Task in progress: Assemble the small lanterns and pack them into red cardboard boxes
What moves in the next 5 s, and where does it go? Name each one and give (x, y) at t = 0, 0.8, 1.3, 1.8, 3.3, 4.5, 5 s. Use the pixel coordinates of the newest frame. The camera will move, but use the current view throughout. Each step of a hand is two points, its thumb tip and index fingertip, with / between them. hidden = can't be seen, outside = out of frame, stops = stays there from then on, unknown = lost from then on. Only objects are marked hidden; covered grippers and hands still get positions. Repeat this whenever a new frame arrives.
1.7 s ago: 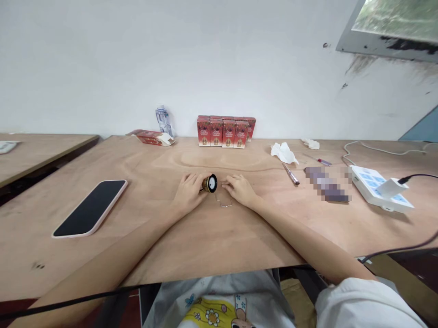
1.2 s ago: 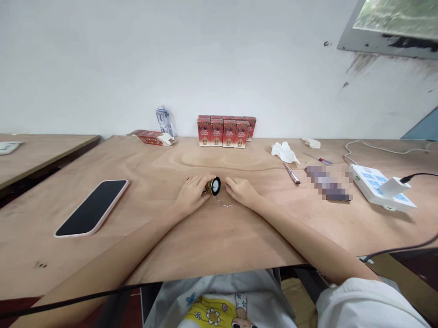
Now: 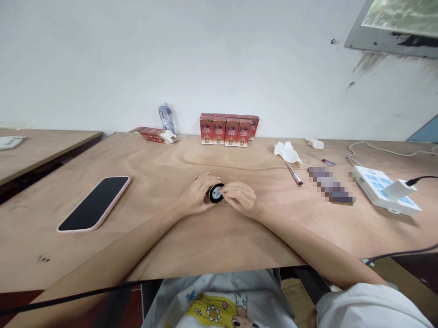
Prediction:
small black and gold lantern: (214, 192) (215, 194) (215, 194) (212, 190) (205, 174) (208, 178) (207, 177)
thin wire lantern handle: (226, 204) (226, 204) (226, 204) (226, 204) (225, 184) (229, 184) (228, 184)
left hand: (218, 200)/(221, 184) (219, 201)/(223, 185) (220, 202)/(223, 185) (219, 196)/(218, 180) (197, 170)/(197, 169) (201, 172)/(203, 170) (200, 170)/(203, 170)
right hand: (225, 197)/(222, 199) (224, 200)/(223, 204) (224, 198)/(224, 203) (224, 196)/(220, 198) (235, 177)/(235, 181) stops

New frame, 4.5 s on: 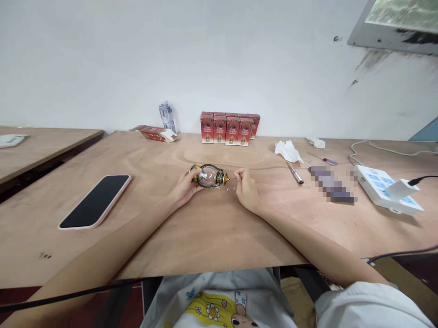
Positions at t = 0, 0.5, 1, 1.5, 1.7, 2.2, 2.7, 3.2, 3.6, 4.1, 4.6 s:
small black and gold lantern: (208, 177) (208, 176) (208, 179) (207, 178) (207, 177) (208, 180) (207, 179) (206, 174) (211, 176) (205, 169) (220, 178)
left hand: (201, 170)/(204, 169) (200, 169)/(203, 169) (202, 169)/(206, 170) (201, 168)/(205, 171) (200, 168)/(204, 169) (204, 169)/(206, 173) (202, 169)/(206, 171) (199, 167)/(199, 166) (201, 168)/(205, 168) (203, 169)/(193, 165) (214, 175)/(210, 174)
right hand: (237, 175)/(237, 177) (237, 175)/(236, 178) (232, 179)/(231, 180) (231, 179)/(231, 183) (232, 179)/(233, 182) (231, 180)/(231, 183) (231, 179)/(231, 183) (229, 178)/(232, 174) (229, 181)/(229, 177) (223, 193)/(217, 183) (226, 178)/(234, 165)

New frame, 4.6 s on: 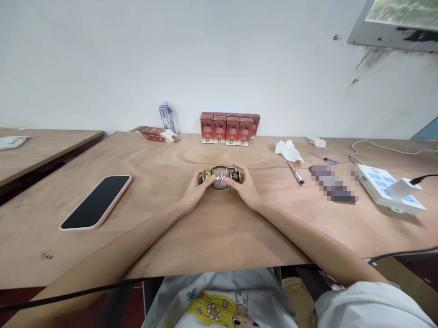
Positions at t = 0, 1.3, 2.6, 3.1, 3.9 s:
small black and gold lantern: (220, 178) (245, 165) stops
red cardboard box: (156, 134) (189, 149) (207, 175) (203, 181) (190, 188)
left hand: (214, 175)/(211, 174) (190, 155)/(190, 147) (203, 191)/(218, 177) (208, 203)/(212, 193) (214, 202)/(214, 194)
right hand: (226, 178)/(234, 165) (232, 186)/(229, 175) (233, 185)/(224, 186) (231, 200)/(227, 197) (216, 200)/(220, 195)

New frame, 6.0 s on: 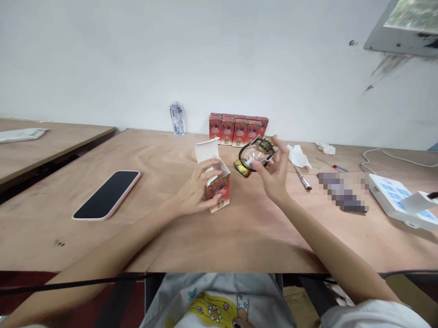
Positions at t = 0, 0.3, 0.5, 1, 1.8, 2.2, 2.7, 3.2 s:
small black and gold lantern: (255, 156) (217, 155) (230, 146) (218, 158) hidden hidden hidden hidden
right hand: (253, 163)/(271, 137) (238, 147)/(241, 117) (239, 137)/(248, 126) (216, 165)/(215, 143) (226, 166)/(224, 174) (217, 164)/(213, 145) (216, 169)/(203, 168) (214, 178)/(206, 165)

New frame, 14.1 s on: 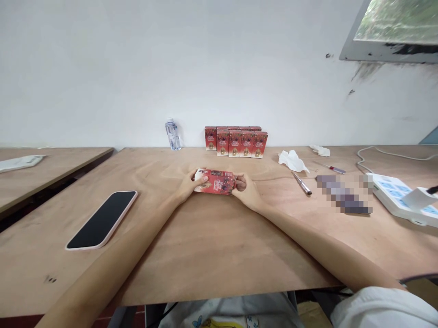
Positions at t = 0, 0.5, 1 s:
left hand: (209, 177)/(206, 169) (202, 171)/(205, 172) (205, 173)/(206, 171)

